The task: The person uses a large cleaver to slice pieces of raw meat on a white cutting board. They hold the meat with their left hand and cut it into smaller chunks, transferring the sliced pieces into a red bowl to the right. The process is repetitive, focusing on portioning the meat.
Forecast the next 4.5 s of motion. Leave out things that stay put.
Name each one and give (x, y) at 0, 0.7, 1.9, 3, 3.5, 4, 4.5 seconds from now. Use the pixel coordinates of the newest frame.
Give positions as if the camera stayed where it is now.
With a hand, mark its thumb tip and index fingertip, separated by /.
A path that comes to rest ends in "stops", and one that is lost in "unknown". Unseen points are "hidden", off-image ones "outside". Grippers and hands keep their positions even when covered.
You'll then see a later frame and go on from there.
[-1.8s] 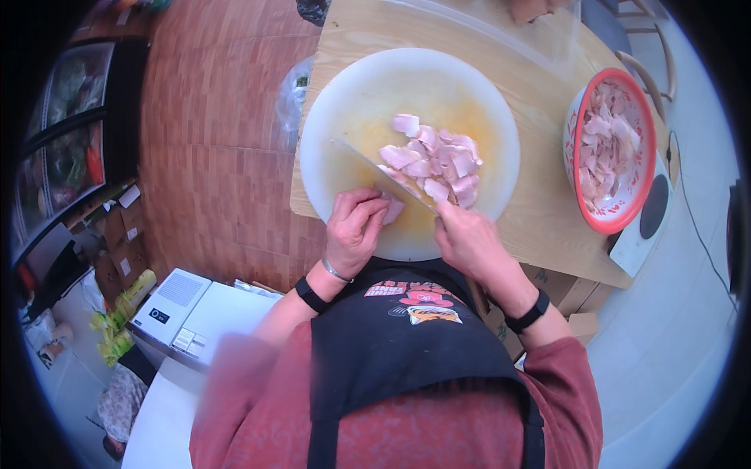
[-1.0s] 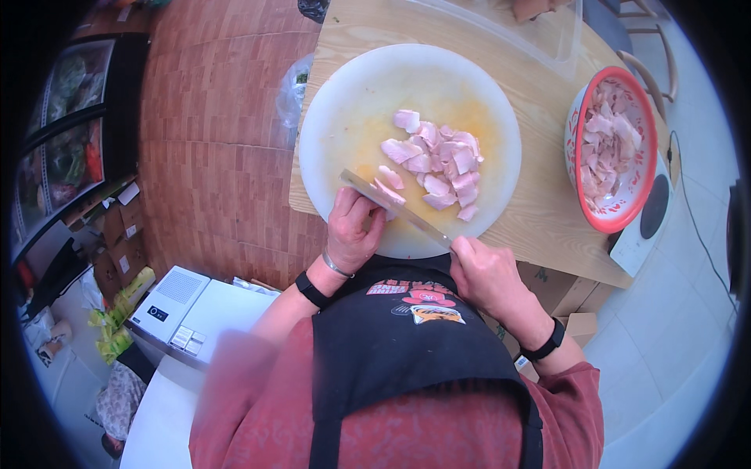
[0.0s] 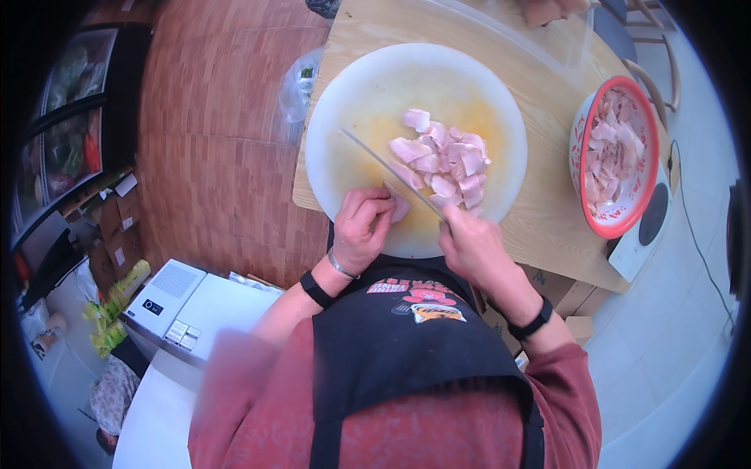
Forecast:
large steel cleaver: (392, 171) (396, 200) (402, 210) (384, 202) (377, 173) (430, 204) (433, 200)
small chunk of raw meat: (397, 208) (394, 209) (393, 212) (391, 215) (401, 219) (406, 217) (413, 199)
left hand: (387, 211)/(387, 206) (384, 210)/(384, 209) (382, 214)/(382, 210) (384, 217)/(384, 213) (395, 217)/(395, 212) (396, 224)/(405, 203) (408, 216)/(414, 205)
right hand: (443, 229)/(447, 222) (446, 258)/(449, 247) (448, 265)/(453, 254) (436, 258)/(442, 250) (431, 220)/(433, 211) (473, 253)/(476, 249) (472, 259)/(476, 256)

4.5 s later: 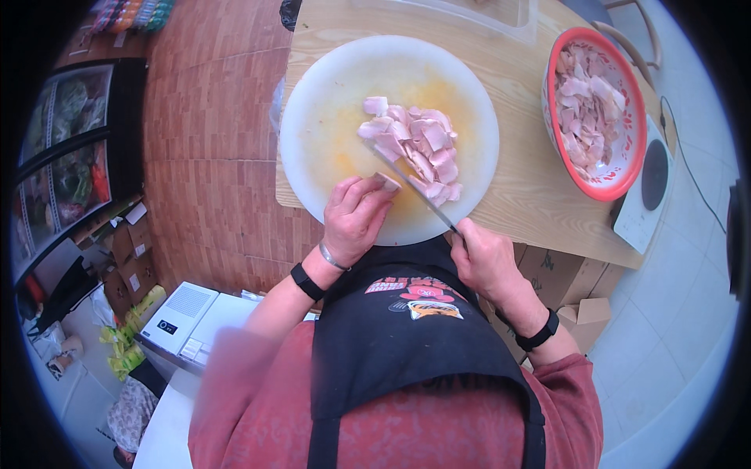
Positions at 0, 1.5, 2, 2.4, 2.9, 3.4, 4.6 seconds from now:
large steel cleaver: (408, 184) (392, 181) (398, 159) (401, 192) (357, 161) (401, 194) (390, 176)
left hand: (385, 203)/(387, 190) (386, 201)/(392, 192) (374, 192)/(383, 181) stops
right hand: (457, 239)/(460, 235) (439, 232)/(440, 222) (456, 205)/(460, 198) (461, 243)/(464, 235) (421, 207)/(424, 202) (457, 243)/(460, 234) (451, 219)/(456, 210)

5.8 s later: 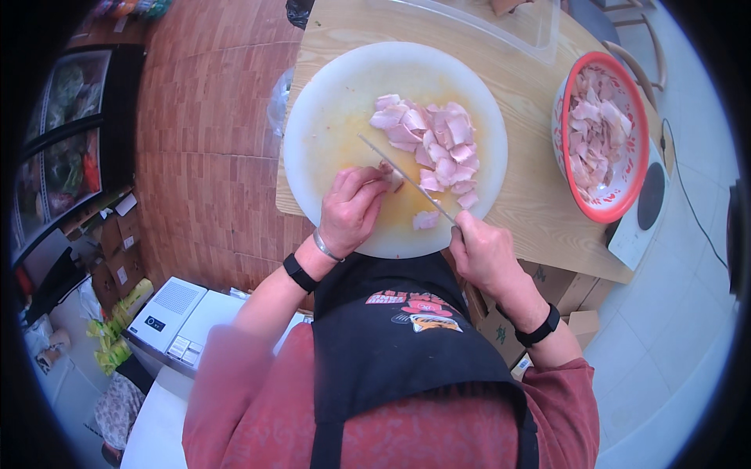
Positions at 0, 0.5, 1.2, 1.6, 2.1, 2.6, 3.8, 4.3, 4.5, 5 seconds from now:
large steel cleaver: (408, 181) (372, 158) (383, 148) (373, 165) (397, 181) (401, 182) (399, 175) (360, 131) (421, 111) (502, 169)
left hand: (379, 190)/(386, 181) (386, 189)/(392, 181) (385, 190)/(391, 182) (386, 191)/(392, 183) (384, 190)/(388, 184) (382, 190)/(385, 184) (372, 189)/(379, 182) (377, 187)/(382, 180) (401, 205)/(404, 185) (421, 179)/(433, 128)
right hand: (456, 231)/(460, 228) (433, 209)/(435, 200) (434, 204)/(440, 196) (431, 209)/(434, 201) (451, 224)/(453, 214) (457, 226)/(461, 217) (450, 224)/(455, 214) (412, 181)/(410, 163) (462, 182)/(458, 160) (501, 220)/(497, 210)

